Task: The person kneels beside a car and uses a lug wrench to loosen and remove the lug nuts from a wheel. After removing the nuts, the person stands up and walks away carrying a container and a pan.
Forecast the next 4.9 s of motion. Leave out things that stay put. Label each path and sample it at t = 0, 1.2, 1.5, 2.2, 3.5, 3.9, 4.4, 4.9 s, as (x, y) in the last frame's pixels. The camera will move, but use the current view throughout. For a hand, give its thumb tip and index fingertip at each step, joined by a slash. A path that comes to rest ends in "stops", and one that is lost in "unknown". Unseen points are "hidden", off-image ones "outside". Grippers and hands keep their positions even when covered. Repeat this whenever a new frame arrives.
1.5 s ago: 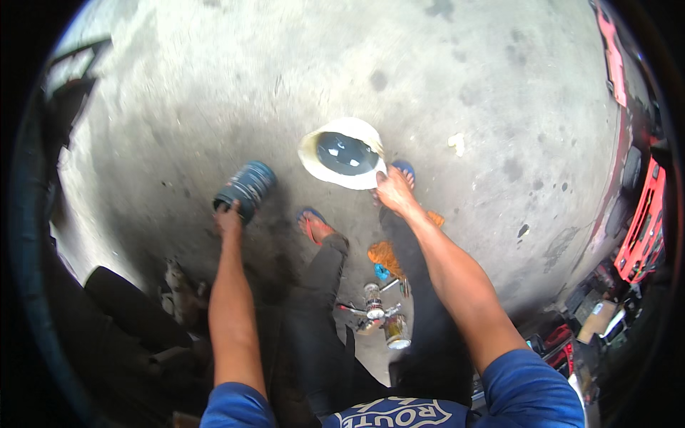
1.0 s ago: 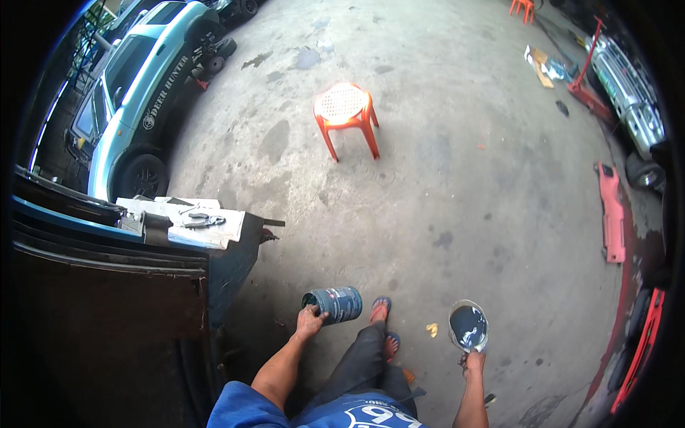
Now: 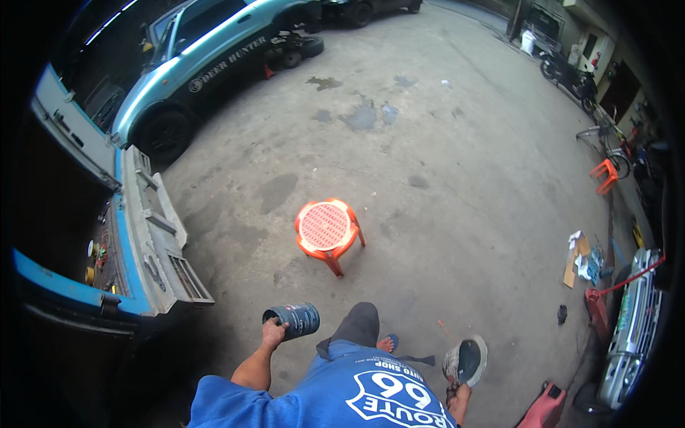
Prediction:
blue cylindrical can: (293, 320) (368, 144) (368, 104) (363, 56) (333, 12) (319, 8) (300, 10) (280, 14)
white plastic dipper pan: (466, 362) (459, 98) (445, 64) (412, 29) (350, 1) (330, 1) (303, 1) (289, 4)
left hand: (287, 325)/(278, 320) (365, 141)/(357, 147) (368, 101)/(362, 105) (363, 54)/(357, 57) (333, 11)/(331, 12) (320, 7)/(318, 8) (300, 10)/(299, 11) (280, 13)/(278, 15)
right hand: (460, 381)/(457, 377) (468, 105)/(467, 105) (452, 68)/(451, 68) (418, 31)/(417, 32) (356, 0)/(356, 1) outside/(336, 0) outside/(308, 1) (294, 2)/(293, 3)

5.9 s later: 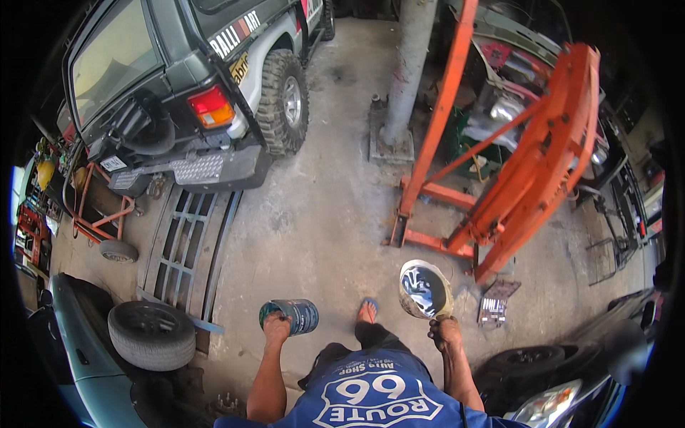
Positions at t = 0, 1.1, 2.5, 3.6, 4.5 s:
blue cylindrical can: (291, 317) (317, 29) (368, 16) (402, 33) (404, 27)
white plastic dipper pan: (425, 289) (360, 30) (395, 19) (418, 49) (419, 26)
left hand: (289, 316)/(282, 312) (315, 60)/(312, 61) (357, 30)/(355, 30) (403, 47)/(404, 47) (349, 23)/(346, 23)
right hand: (438, 314)/(436, 312) (380, 70)/(379, 69) (402, 50)/(402, 49) (427, 63)/(426, 66) (395, 24)/(400, 29)

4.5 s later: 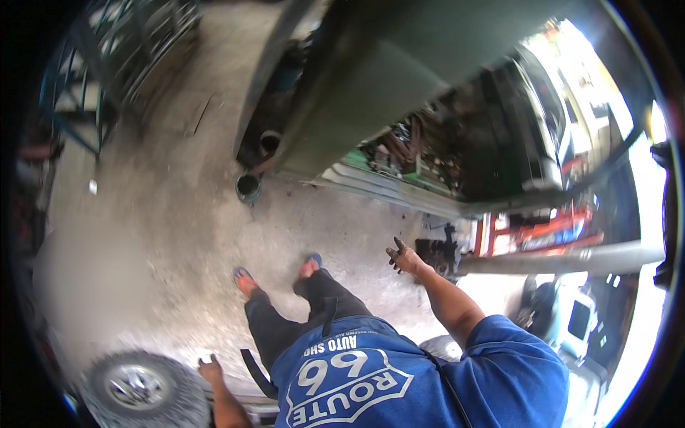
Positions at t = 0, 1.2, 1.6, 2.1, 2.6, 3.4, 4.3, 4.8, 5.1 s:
left hand: (211, 354)/(197, 358) (418, 244)/(417, 230) (458, 280)/(459, 269) (495, 294)/(494, 285) (508, 279)/(506, 272) (536, 250)/(535, 245) (558, 256)/(557, 253) (548, 243)/(546, 240) (554, 243)/(552, 240)
right hand: (386, 252)/(396, 239) (352, 387)/(346, 387) (414, 374)/(409, 374) (490, 344)/(487, 345) (520, 322)/(518, 323) (535, 295)/(533, 296) (553, 263)/(550, 264) (552, 264)/(550, 265) (546, 272)/(546, 271)

